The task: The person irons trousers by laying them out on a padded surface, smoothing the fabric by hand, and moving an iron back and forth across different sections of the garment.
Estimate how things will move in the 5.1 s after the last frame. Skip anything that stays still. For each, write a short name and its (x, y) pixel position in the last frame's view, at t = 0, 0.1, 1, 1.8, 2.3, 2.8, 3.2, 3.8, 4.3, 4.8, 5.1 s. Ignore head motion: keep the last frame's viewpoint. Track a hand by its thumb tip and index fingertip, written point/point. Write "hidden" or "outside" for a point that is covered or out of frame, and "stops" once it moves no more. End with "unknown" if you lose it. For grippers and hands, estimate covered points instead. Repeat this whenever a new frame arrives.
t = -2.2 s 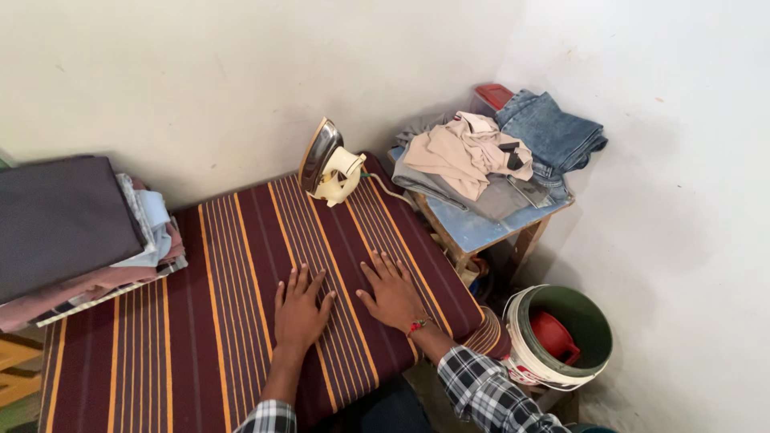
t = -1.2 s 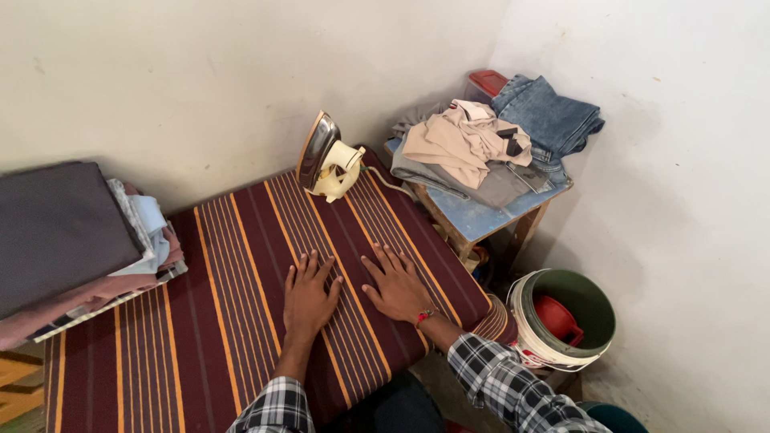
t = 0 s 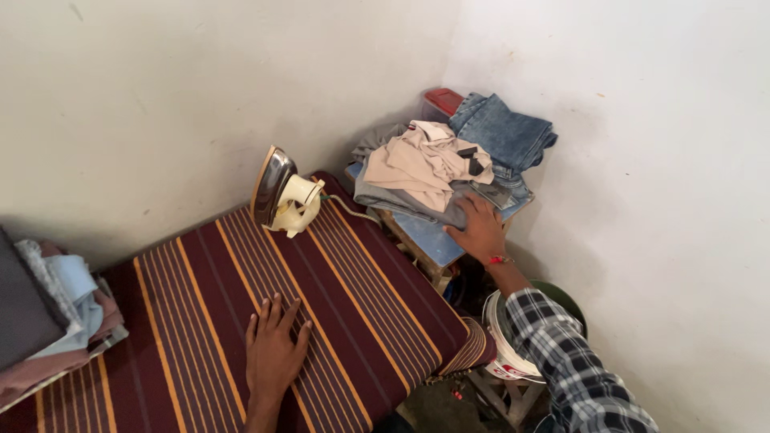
grey trousers: (455, 204) (458, 205) (411, 174) (318, 322) (297, 303) (277, 321) (279, 314) (276, 324) (197, 416) (182, 398) (215, 408)
beige garment: (423, 162) (423, 162) (369, 135) (404, 219) (423, 182) (427, 194) (451, 157) (459, 182) stops
pale grey-blue folded jeans: (391, 201) (391, 201) (391, 201) (391, 201) (391, 201) (385, 253) (423, 195) stops
left hand: (306, 322)/(293, 301) (306, 323)/(293, 302) (309, 330)/(293, 306) (304, 310)/(294, 296) (249, 355)/(229, 324) (305, 367)/(279, 327) (288, 353)/(252, 334) (244, 353)/(237, 340) outside outside/(205, 414) outside/(216, 425)
right hand: (447, 230)/(458, 202) (447, 226)/(455, 200) (463, 124)/(449, 118) (343, 327)/(340, 307) (430, 182)/(433, 170) (398, 234)/(400, 214) (454, 172)/(450, 170) (360, 254)/(356, 230) (294, 265)/(292, 260) (235, 425)/(240, 354) (261, 415)/(253, 393)

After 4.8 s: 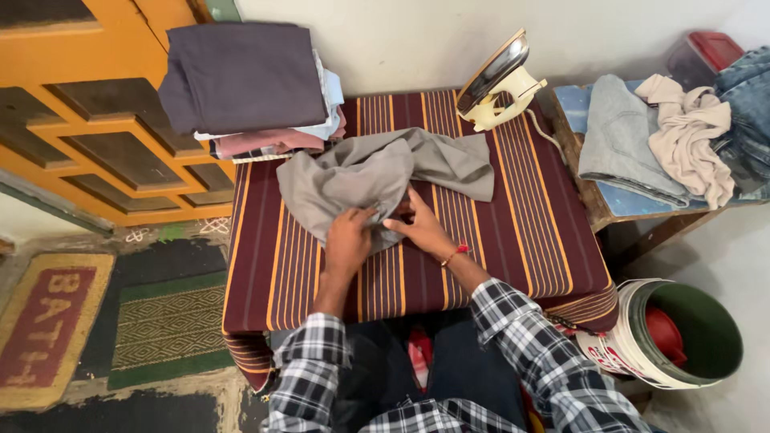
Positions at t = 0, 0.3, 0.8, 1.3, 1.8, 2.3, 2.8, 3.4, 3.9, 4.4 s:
grey trousers: (373, 180) (395, 196) (391, 187) (417, 202) (423, 245) (348, 246) (337, 241) (337, 237) (328, 240) (329, 239)
left hand: (370, 226)/(373, 206) (366, 223)/(378, 216) (352, 217)/(353, 194) (356, 253)/(321, 216) (405, 268)/(418, 238) (200, 247)/(203, 241) (291, 293)/(286, 270) (267, 245)/(258, 232) (281, 336)/(284, 297) (265, 306)/(270, 298)
right hand: (387, 225)/(403, 184) (412, 226)/(405, 213) (386, 216)/(400, 222) (468, 193)/(451, 191) (491, 325)/(467, 292) (448, 345)/(427, 323) (339, 319)/(333, 289) (358, 273)/(353, 263) (294, 300)/(291, 285) (298, 303)/(303, 294)

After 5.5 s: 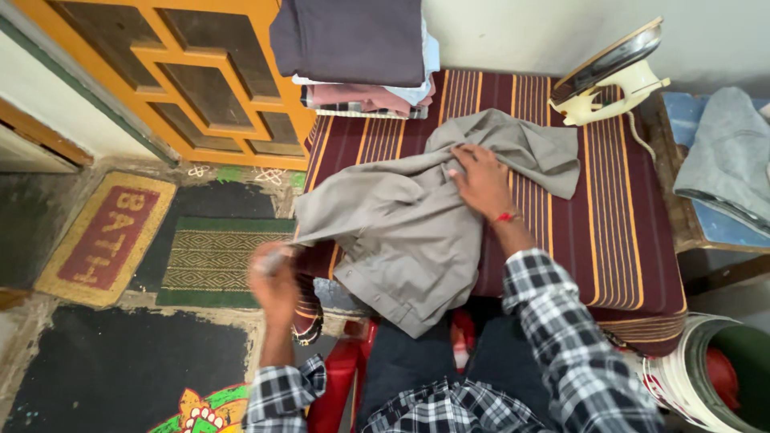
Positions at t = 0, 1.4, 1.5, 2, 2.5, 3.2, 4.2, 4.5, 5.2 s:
grey trousers: (415, 210) (456, 181) (455, 177) (463, 185) (436, 224) (433, 178) (408, 206) (408, 207) (419, 194)
left hand: (288, 250)/(283, 242) (300, 213)/(300, 188) (320, 229)/(316, 211) (323, 199)/(325, 194) (318, 241)/(316, 236) (368, 123)/(367, 105) (257, 288)/(249, 268) (274, 271)/(259, 248) (332, 221)/(328, 218)
right hand: (451, 174)/(453, 151) (634, 234)/(631, 221) (624, 237)/(641, 207) (675, 255)/(676, 251) (658, 240)/(661, 229) (663, 141)/(666, 131) (569, 310)/(558, 317) (575, 278)/(565, 274) (604, 183)/(613, 176)

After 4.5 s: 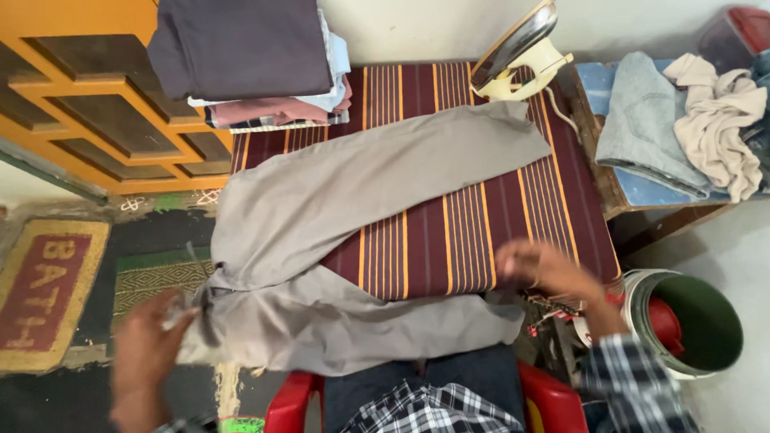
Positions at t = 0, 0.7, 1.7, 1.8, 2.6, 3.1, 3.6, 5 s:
grey trousers: (331, 223) (344, 205) (361, 212) (359, 214) (352, 207) (347, 208) (346, 217) (372, 212)
left hand: (195, 315)/(175, 293) (247, 252)/(244, 249) (248, 149)/(248, 148) (252, 151)/(251, 149) (260, 168)/(255, 160) (295, 247)/(297, 227) (283, 270)/(290, 239) (266, 156)/(265, 152)
right hand: (506, 268)/(499, 263) (530, 163)/(538, 155) (534, 161)/(539, 155) (531, 153)/(533, 153) (542, 160)/(560, 149) (565, 161)/(570, 155) (587, 153)/(589, 149) (547, 141)/(554, 128)

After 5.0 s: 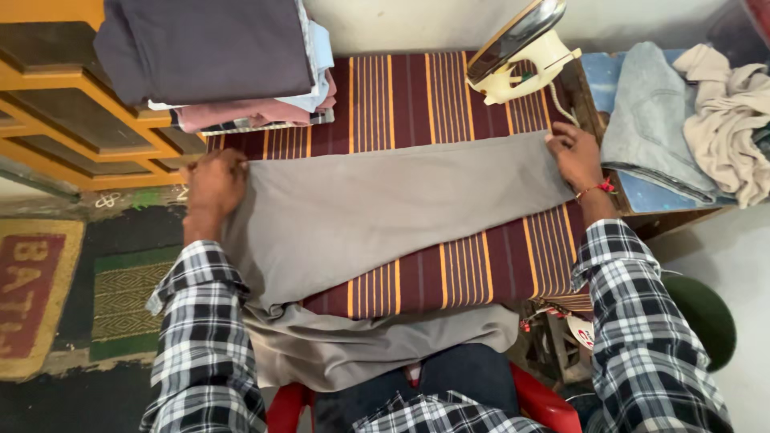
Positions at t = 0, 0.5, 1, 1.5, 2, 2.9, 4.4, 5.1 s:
cream and steel iron: (521, 55) (521, 55) (521, 55) (521, 55) (521, 55) (521, 55) (559, 191) (552, 169)
left hand: (243, 166)/(242, 161) (230, 166)/(229, 150) (298, 297)/(303, 276) (321, 271)/(318, 264) (356, 191)/(352, 166) (363, 190)/(356, 160) (381, 195)/(363, 155) (379, 195)/(362, 156)
right hand: (548, 142)/(556, 127) (550, 147)/(558, 138) (565, 185)/(568, 190) (550, 182)/(556, 167) (433, 184)/(435, 151) (490, 201)/(499, 165) (540, 170)/(566, 144) (533, 140)/(560, 116)

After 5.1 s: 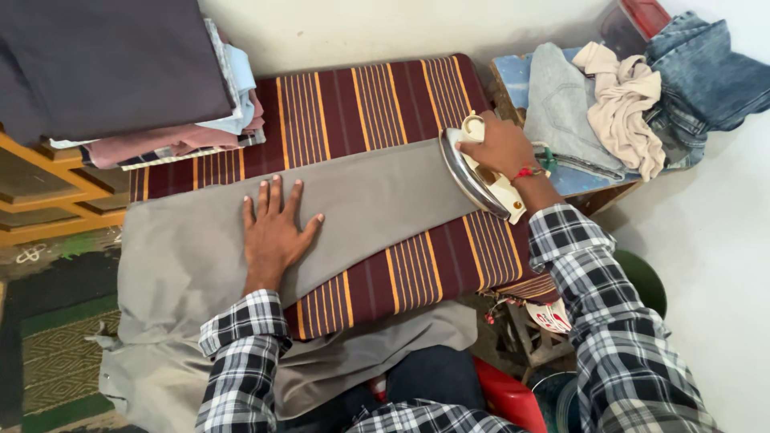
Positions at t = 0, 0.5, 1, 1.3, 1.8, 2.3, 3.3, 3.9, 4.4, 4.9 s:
cream and steel iron: (481, 171) (482, 172) (486, 175) (506, 202) (496, 182) (492, 188) (492, 182) (476, 179) (465, 178) (413, 173)
left hand: (319, 216)/(297, 180) (320, 217)/(298, 181) (320, 217)/(299, 180) (320, 217)/(296, 180) (319, 216)/(297, 180) (320, 218)/(297, 183) (319, 216)/(298, 182) (315, 217)/(295, 184) (306, 213)/(291, 186) (220, 198)/(214, 189)
right hand: (459, 146)/(480, 122) (464, 143)/(476, 116) (468, 147)/(487, 123) (489, 169)/(516, 146) (481, 148)/(508, 123) (478, 163)/(497, 142) (471, 152)/(506, 138) (456, 161)/(482, 141) (447, 177)/(458, 144) (392, 176)/(400, 144)

